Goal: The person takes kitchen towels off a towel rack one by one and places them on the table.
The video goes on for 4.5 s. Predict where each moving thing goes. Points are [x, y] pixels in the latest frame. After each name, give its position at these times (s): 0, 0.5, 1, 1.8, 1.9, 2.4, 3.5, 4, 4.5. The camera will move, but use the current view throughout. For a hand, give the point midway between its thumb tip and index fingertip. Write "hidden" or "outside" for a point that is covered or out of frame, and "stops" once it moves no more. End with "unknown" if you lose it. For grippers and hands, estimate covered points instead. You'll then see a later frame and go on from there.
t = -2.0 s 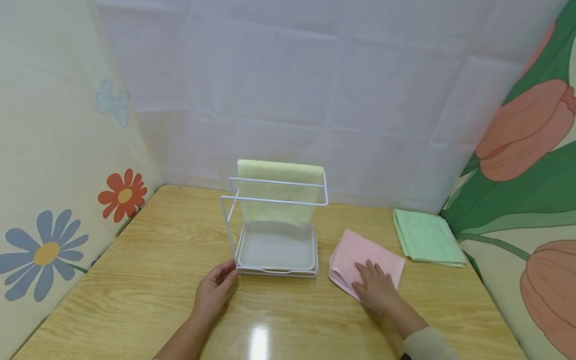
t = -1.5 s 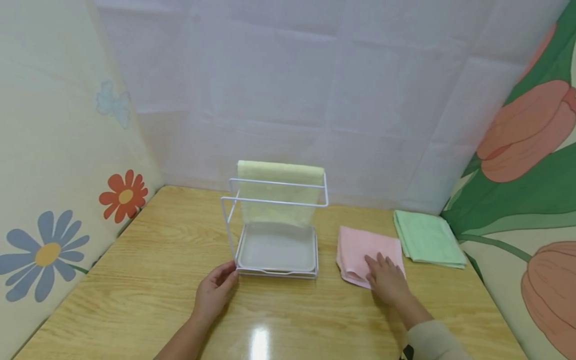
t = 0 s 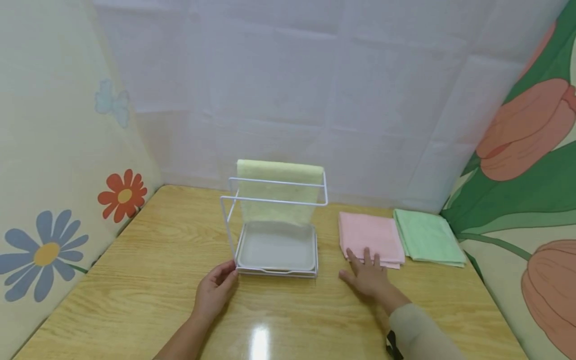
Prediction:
pink towel: [371, 239] [370, 227] [365, 228] stops
right hand: [325, 257] [325, 246] [327, 245] [332, 230] [332, 227] [331, 204] [323, 168] [307, 154] [281, 152]

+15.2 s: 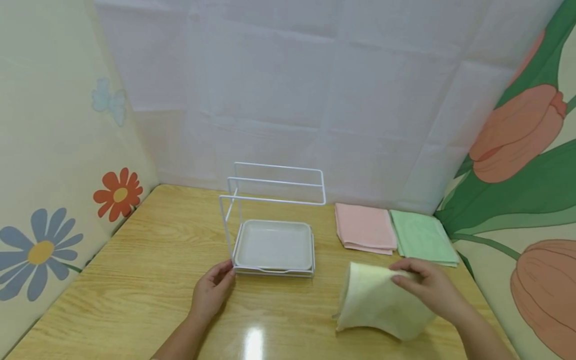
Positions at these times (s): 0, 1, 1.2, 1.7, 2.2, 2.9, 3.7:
yellow towel: [383, 301] [379, 285] [379, 284] [376, 287] [373, 286] [370, 286] [374, 281]
right hand: [370, 271] [360, 247] [359, 246] [352, 253] [351, 252] [352, 259] [343, 271]

